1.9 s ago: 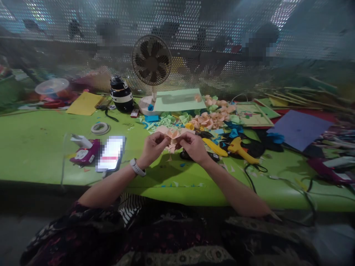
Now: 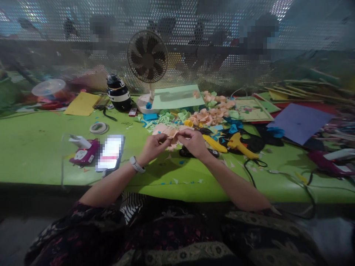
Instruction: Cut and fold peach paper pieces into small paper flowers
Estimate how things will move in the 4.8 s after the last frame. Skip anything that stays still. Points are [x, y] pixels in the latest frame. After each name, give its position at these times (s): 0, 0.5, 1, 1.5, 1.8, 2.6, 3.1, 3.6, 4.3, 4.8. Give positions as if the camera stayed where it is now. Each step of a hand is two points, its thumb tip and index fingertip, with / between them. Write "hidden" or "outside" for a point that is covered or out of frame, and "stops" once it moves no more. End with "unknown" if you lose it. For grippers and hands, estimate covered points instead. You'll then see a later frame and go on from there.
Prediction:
peach paper flower: [172, 136] [170, 133] [166, 134] [151, 114] [153, 117] [148, 129] hidden hidden hidden hidden
peach paper square: [160, 129] [160, 129] [160, 129] [160, 129] [160, 129] [154, 133] [166, 133] [163, 122] [165, 125] [161, 126]
left hand: [173, 141]/[171, 143] [172, 138]/[168, 140] [168, 137]/[164, 139] [152, 120]/[150, 125] [154, 122]/[151, 127] [149, 130]/[147, 136] [167, 129]/[166, 135] [167, 125]/[162, 125] [168, 130]/[165, 129] [169, 131]/[167, 129]
right hand: [177, 136]/[175, 137] [182, 129]/[180, 131] [192, 132]/[193, 133] [195, 133]/[197, 134] [192, 132]/[194, 133] [159, 130]/[162, 132] [169, 128]/[173, 130] [209, 124]/[207, 126] [206, 134]/[207, 133] [204, 133]/[206, 132]

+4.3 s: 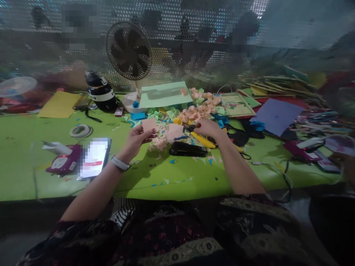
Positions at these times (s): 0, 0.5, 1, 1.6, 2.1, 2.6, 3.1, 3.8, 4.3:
peach paper square: [149, 126] [146, 126] [149, 126] [146, 126] [139, 122] [136, 122] [139, 125] stops
black-handled scissors: [191, 129] [188, 128] [191, 128] [198, 127] [172, 133] [161, 138] stops
right hand: [195, 131]/[196, 130] [193, 130]/[195, 129] [195, 129]/[196, 130] [205, 131]/[207, 131] [172, 139]/[178, 137] [162, 149]/[172, 145] [162, 150]/[169, 147] stops

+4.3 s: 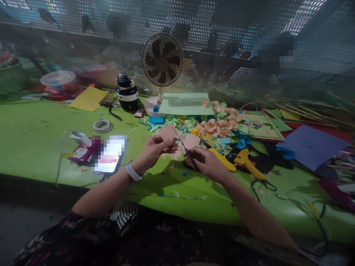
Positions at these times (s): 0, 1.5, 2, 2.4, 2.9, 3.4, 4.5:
peach paper square: [169, 134] [168, 137] [169, 138] [169, 138] [169, 147] [169, 147] [170, 154]
black-handled scissors: [187, 152] [186, 153] [187, 153] [187, 153] [185, 157] [185, 157] [208, 138]
left hand: [176, 140]/[173, 142] [172, 135]/[171, 140] [174, 136]/[170, 143] [175, 138]/[169, 145] [166, 129]/[175, 131] [174, 144]/[176, 131] [177, 148]/[178, 140]
right hand: [181, 162]/[187, 161] [181, 163]/[186, 162] [181, 162]/[186, 163] [181, 163]/[187, 163] [179, 165]/[187, 167] [179, 164]/[187, 167] [205, 142]/[209, 144]

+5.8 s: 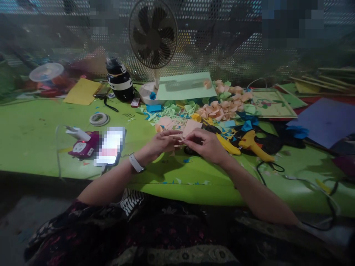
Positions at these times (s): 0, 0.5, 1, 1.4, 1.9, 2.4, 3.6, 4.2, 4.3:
peach paper flower: [159, 129] [158, 129] [157, 128] [161, 130] [165, 124] [180, 135] stops
thin peach paper strip: [181, 139] [181, 143] [173, 157] [174, 162] [174, 162] [174, 162] hidden hidden hidden
left hand: [179, 139]/[181, 134] [164, 125]/[163, 125] [155, 127]/[155, 125] [160, 124]/[162, 123] [159, 128]/[161, 129] [175, 136]/[178, 131] [176, 139]/[179, 135] [178, 138]/[175, 143] [178, 137]/[174, 142]
right hand: [185, 141]/[186, 143] [184, 143]/[187, 144] [174, 164]/[175, 166] [179, 151]/[178, 154] [186, 139]/[183, 141] [188, 136]/[184, 134] [187, 137]/[184, 138] stops

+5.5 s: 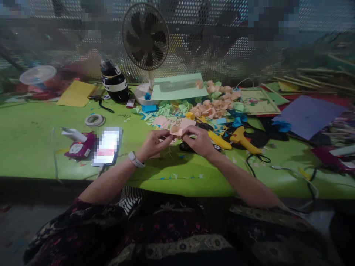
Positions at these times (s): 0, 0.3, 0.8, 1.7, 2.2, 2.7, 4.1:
peach paper flower: [176, 131] [175, 129] [174, 129] [163, 130] hidden hidden hidden
thin peach paper strip: hidden hidden hidden hidden [173, 138] [167, 131] [169, 124]
thin blue pen: hidden hidden hidden hidden hidden [191, 134] [177, 127]
left hand: [175, 136]/[174, 142] [174, 131]/[173, 136] [170, 129]/[169, 134] [155, 123]/[153, 126] [173, 142]/[173, 142] [169, 126]/[170, 128] [169, 126]/[171, 121]
right hand: [183, 135]/[181, 138] [182, 134]/[181, 136] [180, 134]/[180, 137] [173, 151]/[172, 153] [180, 139]/[178, 141] [197, 134]/[194, 134] [184, 133]/[178, 130]

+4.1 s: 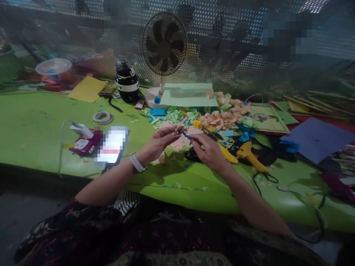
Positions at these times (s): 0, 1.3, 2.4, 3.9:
thin peach paper strip: [179, 132] [187, 134] [190, 141] [185, 140]
thin blue pen: [186, 135] [189, 140] [192, 145] hidden
left hand: [179, 133]/[181, 128] [183, 139]/[186, 134] [187, 146]/[187, 144] [184, 141]/[182, 140]
right hand: [192, 142]/[186, 137] [195, 141]/[187, 138] [193, 138]/[189, 141] [188, 143]/[189, 151]

